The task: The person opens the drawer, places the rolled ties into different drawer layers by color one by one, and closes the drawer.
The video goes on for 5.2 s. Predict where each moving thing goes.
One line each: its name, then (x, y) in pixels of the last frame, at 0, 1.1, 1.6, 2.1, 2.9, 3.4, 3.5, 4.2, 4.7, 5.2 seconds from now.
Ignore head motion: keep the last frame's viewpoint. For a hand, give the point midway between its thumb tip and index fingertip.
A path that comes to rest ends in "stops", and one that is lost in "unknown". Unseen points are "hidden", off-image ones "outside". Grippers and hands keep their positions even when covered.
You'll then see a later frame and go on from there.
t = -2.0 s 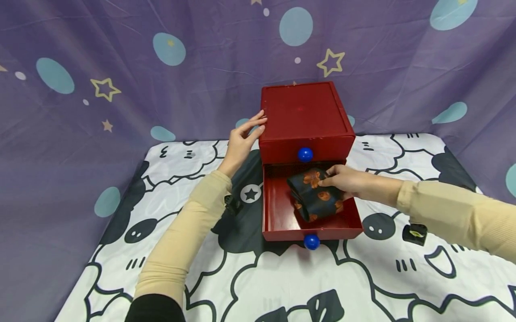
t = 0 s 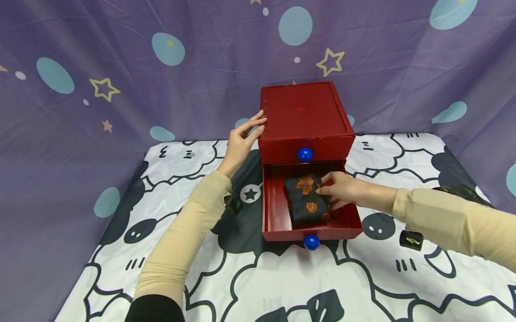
right hand: (313, 188) (318, 193) (319, 201) (322, 213) (317, 238) (315, 247) (315, 248) (311, 253) (308, 250) (304, 248)

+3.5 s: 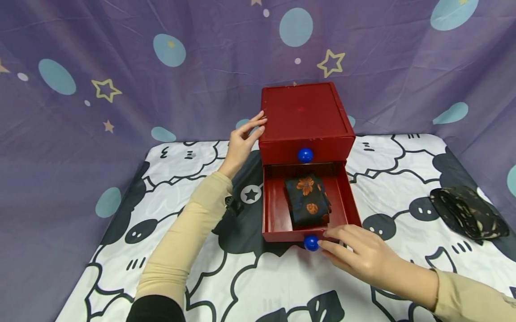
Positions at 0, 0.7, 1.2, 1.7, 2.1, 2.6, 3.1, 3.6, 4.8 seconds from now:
red drawer with blue knob: (310, 213) (310, 213) (310, 213) (310, 212) (310, 210) (309, 202) (309, 197) (307, 191) (305, 182)
right hand: (315, 249) (311, 253) (308, 250) (304, 248) (304, 245) (301, 233) (299, 224) (297, 216) (296, 197)

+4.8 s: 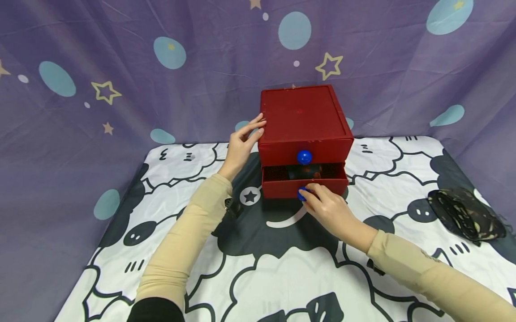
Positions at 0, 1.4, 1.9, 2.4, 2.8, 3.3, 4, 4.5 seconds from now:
right hand: (295, 198) (295, 184) (294, 182) (294, 181) (294, 182) (297, 185) (300, 191) (300, 193)

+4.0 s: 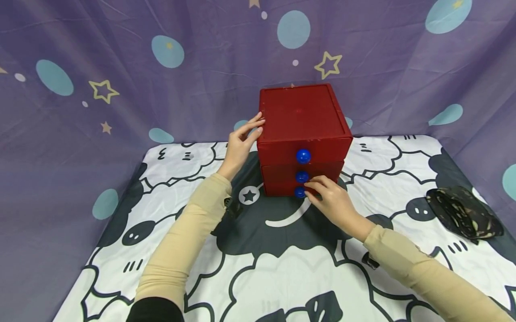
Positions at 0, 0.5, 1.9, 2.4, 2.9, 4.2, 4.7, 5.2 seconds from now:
red drawer with blue knob: (299, 190) (299, 190) (299, 190) (299, 190) (300, 190) (301, 197) stops
right hand: (299, 191) (299, 193) (294, 191) (293, 191) (293, 194) (294, 210) (294, 215) (295, 218)

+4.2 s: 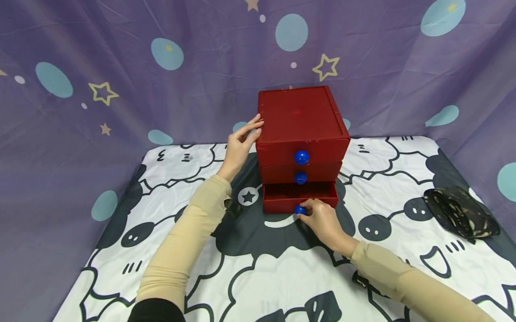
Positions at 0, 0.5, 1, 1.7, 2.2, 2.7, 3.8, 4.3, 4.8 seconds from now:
red drawer with blue knob: (300, 198) (300, 199) (301, 201) (302, 203) (302, 205) (303, 207) stops
right hand: (292, 211) (293, 215) (293, 218) (295, 224) (296, 228) (297, 235) (299, 239) (300, 238) (311, 236)

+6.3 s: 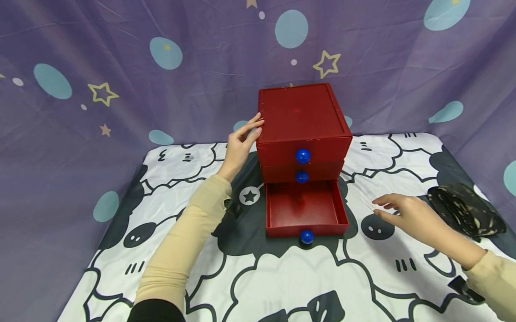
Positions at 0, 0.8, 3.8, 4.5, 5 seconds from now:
right hand: (368, 209) (402, 197) unknown

